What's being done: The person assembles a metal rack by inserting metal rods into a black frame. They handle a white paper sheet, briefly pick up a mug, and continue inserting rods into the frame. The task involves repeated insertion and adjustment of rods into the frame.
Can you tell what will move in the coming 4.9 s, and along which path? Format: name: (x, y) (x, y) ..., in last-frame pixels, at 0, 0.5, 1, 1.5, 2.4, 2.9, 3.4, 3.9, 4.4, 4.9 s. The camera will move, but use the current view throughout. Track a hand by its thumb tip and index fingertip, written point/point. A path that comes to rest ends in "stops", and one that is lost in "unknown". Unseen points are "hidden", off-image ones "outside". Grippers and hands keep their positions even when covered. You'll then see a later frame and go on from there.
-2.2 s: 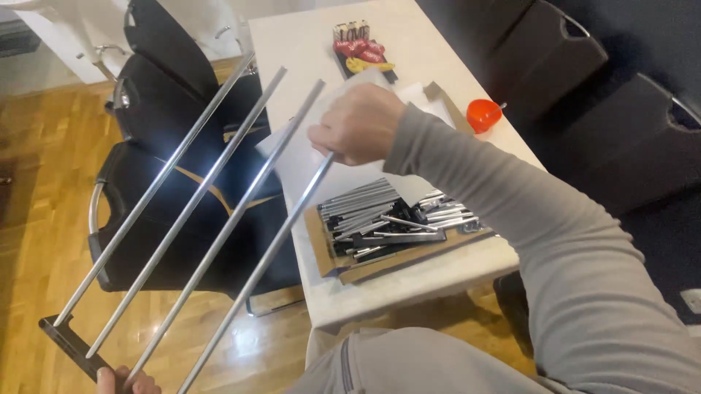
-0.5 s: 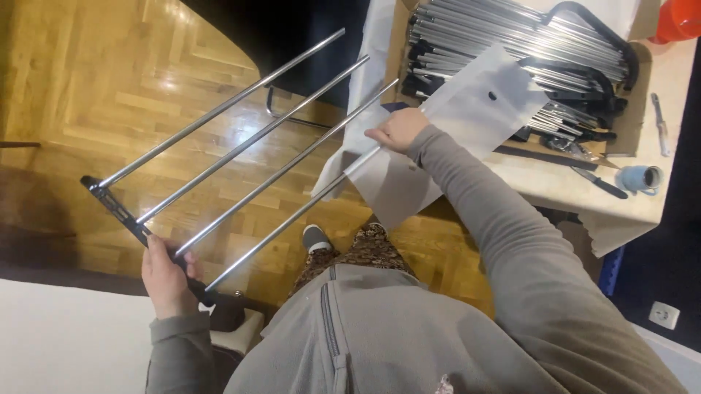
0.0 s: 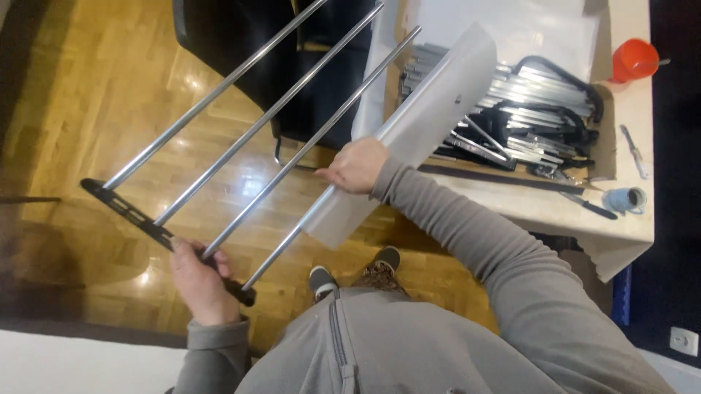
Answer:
rack of four metal rods on a black bar: (274, 137) (289, 88) (313, 73) (325, 42) (406, 38) (401, 118) (408, 178) (440, 187) (450, 163) (435, 96)
white sheet with two holes: (411, 131) (397, 141) (413, 167) (389, 120) (401, 152) (456, 202) (422, 244) (445, 252) (448, 225) (439, 160)
left hand: (175, 241)/(201, 248) (177, 212)/(203, 222) (110, 147)/(144, 184) (142, 134)/(167, 163) (190, 104)/(205, 133) (230, 174)/(255, 187) (256, 199)/(275, 211) (302, 182)/(320, 200) (316, 150)/(333, 168) (315, 77)/(330, 92)
right hand: (319, 172)/(342, 178) (279, 202)/(301, 199) (349, 162)/(382, 121) (361, 133)/(394, 99) (463, 123)/(504, 91) (664, 106)/(634, 102) (573, 177)/(555, 166) (585, 174)/(579, 175) (607, 156)/(586, 156) (572, 131)/(567, 135)

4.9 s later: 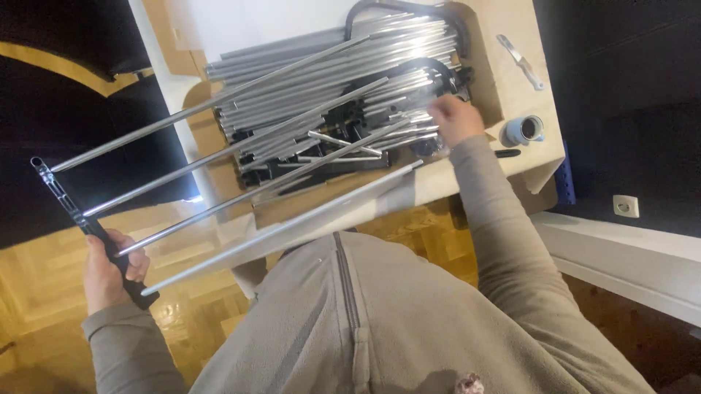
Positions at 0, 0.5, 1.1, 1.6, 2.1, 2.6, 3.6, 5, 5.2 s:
rack of four metal rods on a black bar: (252, 162) (230, 139) (280, 135) (309, 122) (317, 118) (317, 118) (302, 121) (332, 124) (320, 127)
white sheet with two holes: (296, 230) (274, 213) (320, 200) (335, 200) (341, 193) (341, 193) (326, 197) (347, 197) (340, 202)
black plastic side bar: hidden hidden (485, 18) (507, 26) (486, 55) (491, 80) (466, 60) (510, 68) (474, 77)
left hand: (87, 234)/(120, 238) (61, 213)/(94, 222) (131, 190)/(155, 208) (191, 155)/(204, 165) (211, 136)/(206, 137) (426, 112)/(417, 107) (444, 133)/(427, 135) (445, 104)/(422, 98) (431, 147)/(416, 142)
right hand: (434, 108)/(432, 109) (417, 92)/(407, 86) (486, 16)/(474, 11) (489, 31)/(494, 37) (494, 92)/(483, 59) (494, 77)/(482, 77) (475, 65)/(455, 68) (512, 104)/(505, 116) (478, 107)/(471, 118)

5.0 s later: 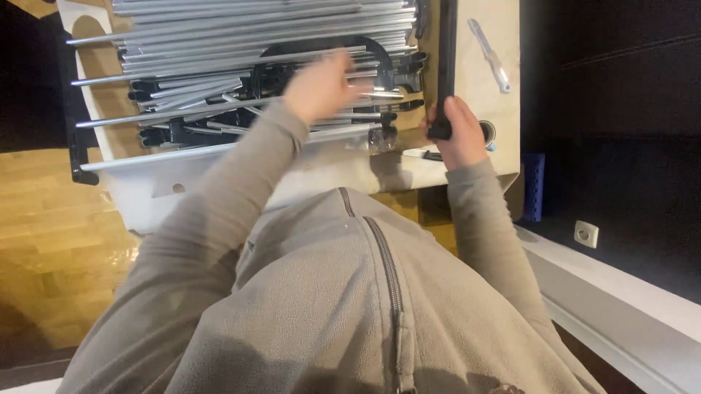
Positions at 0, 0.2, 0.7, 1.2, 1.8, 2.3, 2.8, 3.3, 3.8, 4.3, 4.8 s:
rack of four metal rods on a black bar: (230, 88) (231, 88) (210, 92) (206, 93) (208, 86) (209, 80) (238, 88) (235, 78) (191, 42) (221, 68) (213, 67)
white sheet with two holes: (241, 175) (235, 179) (220, 171) (213, 172) (215, 166) (214, 165) (253, 170) (239, 163) (209, 146) (237, 155) (270, 150)
black plastic side bar: (446, 55) (415, 59) (386, 69) (379, 69) (385, 55) (393, 48) (393, 38) (394, 34) outside (409, 11) (406, 36)
left hand: (369, 85)/(350, 74) (362, 134)/(348, 125) (366, 125)/(353, 121) (369, 132)/(356, 125) (365, 131)/(353, 126) (367, 130)/(355, 124) (85, 94)/(70, 81) (52, 111)/(85, 142) outside (9, 118)/(53, 141) (331, 80)/(326, 67)
right hand: (443, 100)/(435, 113) (415, 96)/(408, 109) (403, 92)/(383, 110) (397, 101)/(379, 106) (395, 98)/(387, 104) (395, 96)/(389, 104) (401, 86)/(393, 102) (407, 70)/(391, 101) (414, 47)/(399, 84) (422, 64)/(404, 97) (414, 79)/(398, 110)

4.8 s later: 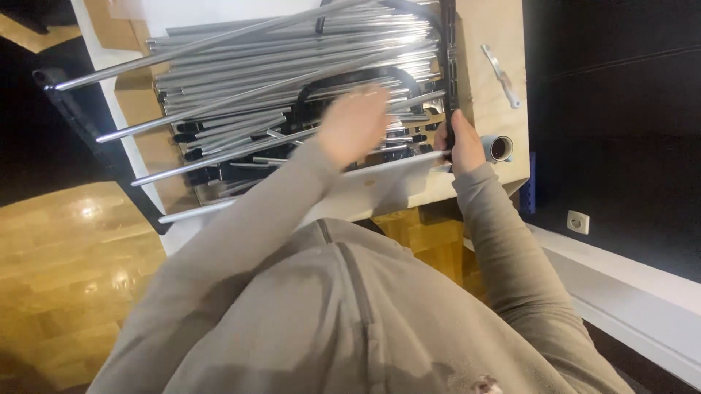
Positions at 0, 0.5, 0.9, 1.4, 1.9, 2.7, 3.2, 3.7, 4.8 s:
rack of four metal rods on a black bar: (279, 112) (297, 121) (294, 118) (292, 120) (279, 142) (257, 174) (245, 178) (238, 181) (201, 184)
white sheet with two holes: (345, 188) (372, 190) (375, 186) (379, 182) (381, 202) (373, 249) (376, 241) (318, 239) (298, 263)
black plastic side bar: (450, 71) (453, 87) (453, 85) (454, 83) (460, 106) (457, 135) (453, 143) (459, 149) (474, 157)
left hand: (387, 116)/(379, 103) (439, 118)/(423, 121) (435, 117)/(423, 117) (432, 117)/(419, 119) (434, 143)/(423, 149) (439, 186)/(413, 191) (444, 189)/(416, 194) (438, 148)/(416, 129) (438, 146)/(432, 142)
right hand: (459, 109)/(442, 136) (465, 113)/(446, 138) (465, 109)/(447, 136) (464, 108)/(447, 136) (467, 115)/(444, 151) (477, 106)/(444, 165) (462, 92)/(428, 132) (458, 87)/(433, 124) (496, 91)/(456, 132)

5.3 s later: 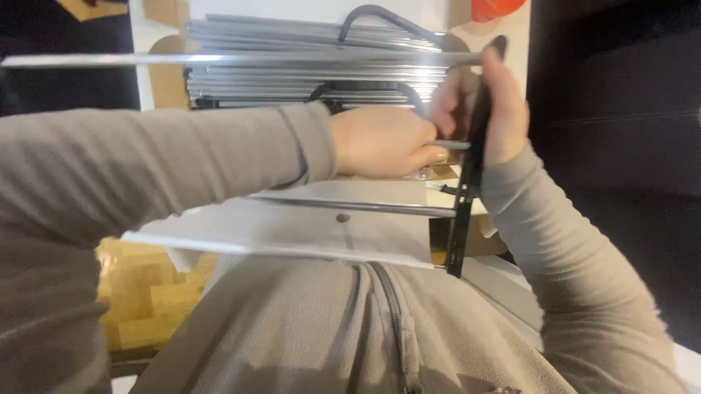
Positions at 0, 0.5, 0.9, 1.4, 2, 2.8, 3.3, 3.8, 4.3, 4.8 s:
rack of four metal rods on a black bar: (230, 153) (228, 144) (224, 145) (235, 155) (223, 169) (206, 177) (200, 169) (226, 161) (266, 147) (321, 104)
white sheet with two holes: (285, 224) (292, 245) (307, 229) (270, 214) (260, 227) (253, 227) (274, 223) (300, 220) (319, 209) (323, 174)
black plastic side bar: (473, 164) (471, 170) (465, 163) (457, 164) (451, 172) (461, 194) (442, 166) (462, 180) (457, 144) (488, 120)
left hand: (444, 153)/(411, 162) (439, 179)/(405, 179) (436, 153)/(401, 147) (454, 83)/(417, 88) (463, 97)/(418, 102) (426, 120)/(405, 119) (409, 100)/(383, 103) (410, 103)/(395, 100) (374, 32)/outside (104, 116)/(116, 126)
right hand: (488, 55)/(454, 113) (440, 109)/(448, 143) (484, 23)/(463, 46) (507, 46)/(467, 70) (500, 52)/(482, 85) (456, 66)/(401, 67) (451, 6)/(397, 18) outside/(433, 12) (454, 151)/(433, 156) (488, 105)/(462, 118)

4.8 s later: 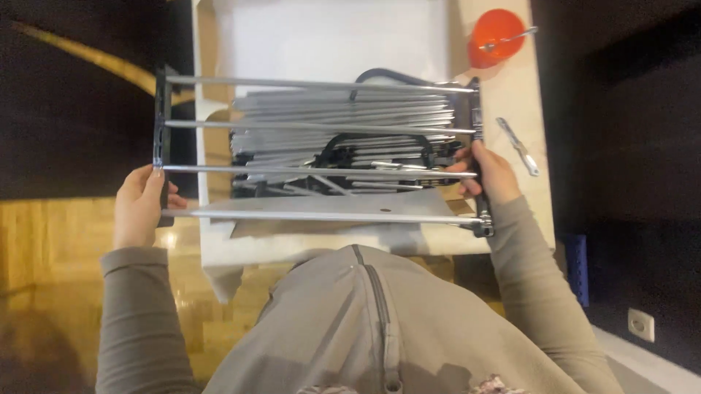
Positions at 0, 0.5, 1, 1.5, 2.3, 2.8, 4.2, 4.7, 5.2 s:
rack of four metal rods on a black bar: (320, 151) (308, 76) (308, 15) outside (261, 35) (327, 39) (317, 202) (227, 212) (149, 258)
white sheet with two holes: (323, 210) (323, 150) (328, 104) (342, 77) (288, 84) (394, 111) (320, 265) (261, 286) (207, 333)
black plastic side bar: (481, 155) (467, 44) outside hidden hidden outside (460, 188) (378, 157) (263, 175)
left hand: (158, 171)/(167, 178) (151, 133)/(161, 147) (124, 105)/(138, 105) (141, 108)/(145, 109) (160, 118)/(177, 126) (143, 157)/(158, 184) (181, 232)/(197, 239) (91, 326)/(87, 317) (57, 381)/(45, 389)
right hand: (477, 142)/(457, 155) (514, 49)/(467, 66) (495, 7)/outside (576, 14)/outside (312, 33)/(313, 55) (360, 155)/(354, 157) (466, 210)/(459, 222) (422, 206)/(421, 193) (422, 216)/(421, 201)

